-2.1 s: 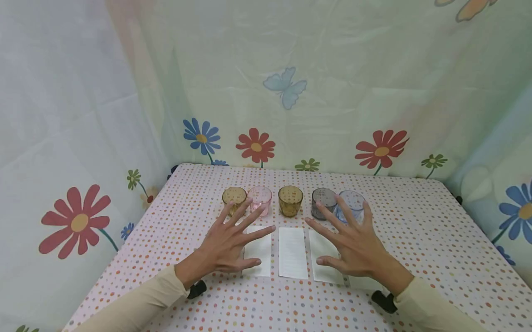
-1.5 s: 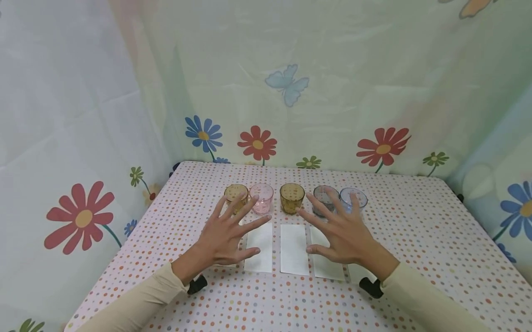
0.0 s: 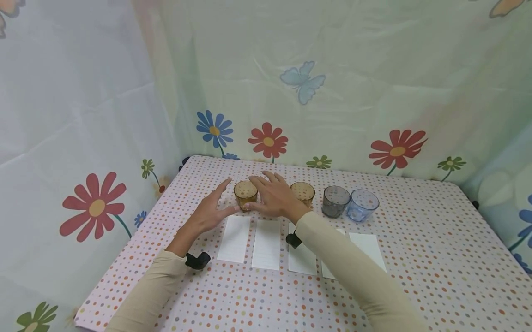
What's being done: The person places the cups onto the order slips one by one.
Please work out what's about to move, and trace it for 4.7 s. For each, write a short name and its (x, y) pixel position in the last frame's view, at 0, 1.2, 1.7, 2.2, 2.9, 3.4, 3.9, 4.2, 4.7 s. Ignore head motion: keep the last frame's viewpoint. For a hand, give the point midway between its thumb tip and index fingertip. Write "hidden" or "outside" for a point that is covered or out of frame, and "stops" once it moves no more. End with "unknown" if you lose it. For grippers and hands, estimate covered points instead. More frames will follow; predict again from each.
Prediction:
amber glass cup: (245, 194) (244, 195) (238, 201) (236, 215) (233, 225) stops
left hand: (246, 193) (236, 197) (234, 201) (233, 209) (233, 217) (242, 217) (248, 220) stops
right hand: (259, 192) (255, 191) (248, 196) (245, 211) (243, 222) (259, 209) (281, 194) stops

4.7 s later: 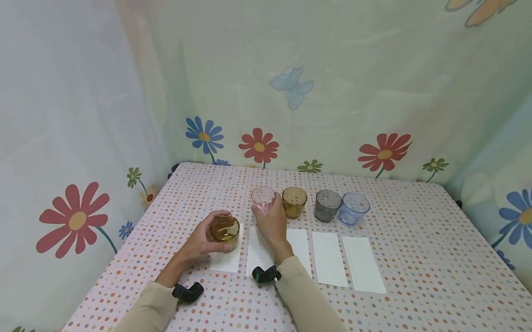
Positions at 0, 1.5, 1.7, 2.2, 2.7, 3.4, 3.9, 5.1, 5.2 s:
pink glass cup: (263, 200) (263, 233) stops
amber glass cup: (294, 202) (294, 202) (294, 202) (294, 202) (294, 202) (294, 202) (294, 200) (306, 192) (308, 191)
right hand: (276, 197) (276, 232) (275, 235) (278, 233) (298, 217) (314, 203) (308, 197) (316, 187) (317, 187)

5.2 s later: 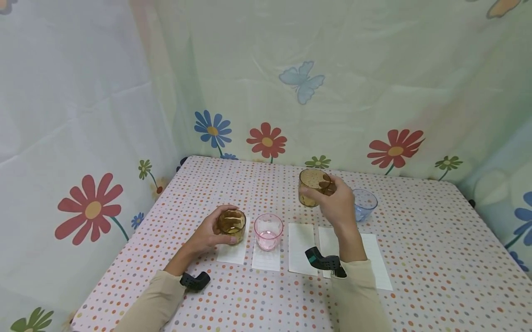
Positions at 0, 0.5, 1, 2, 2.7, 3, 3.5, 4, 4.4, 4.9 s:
amber glass cup: (314, 187) (311, 204) (306, 232) stops
gray glass cup: (335, 199) (335, 199) (335, 199) (335, 199) (335, 199) (335, 199) (333, 196) (332, 195) (331, 195) (342, 186)
right hand: (324, 183) (323, 203) (319, 229) (328, 221) (358, 196) (359, 197) (349, 192) (345, 191) (346, 190) (355, 181)

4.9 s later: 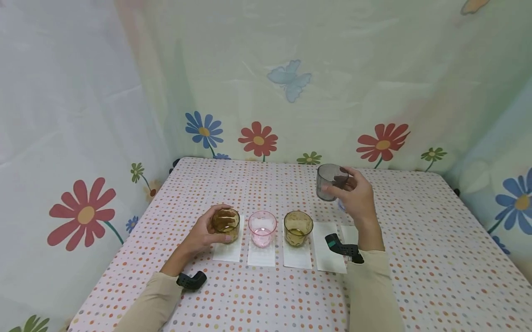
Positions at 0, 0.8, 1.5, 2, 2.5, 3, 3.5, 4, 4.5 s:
gray glass cup: (332, 182) (341, 210) (330, 230) stops
blue glass cup: (343, 204) (343, 204) (343, 204) (343, 204) (343, 204) (356, 191) (360, 185) (365, 183) (363, 207)
right hand: (344, 176) (354, 208) (342, 229) (354, 206) (379, 182) (367, 190) (372, 182) (375, 183) (372, 207)

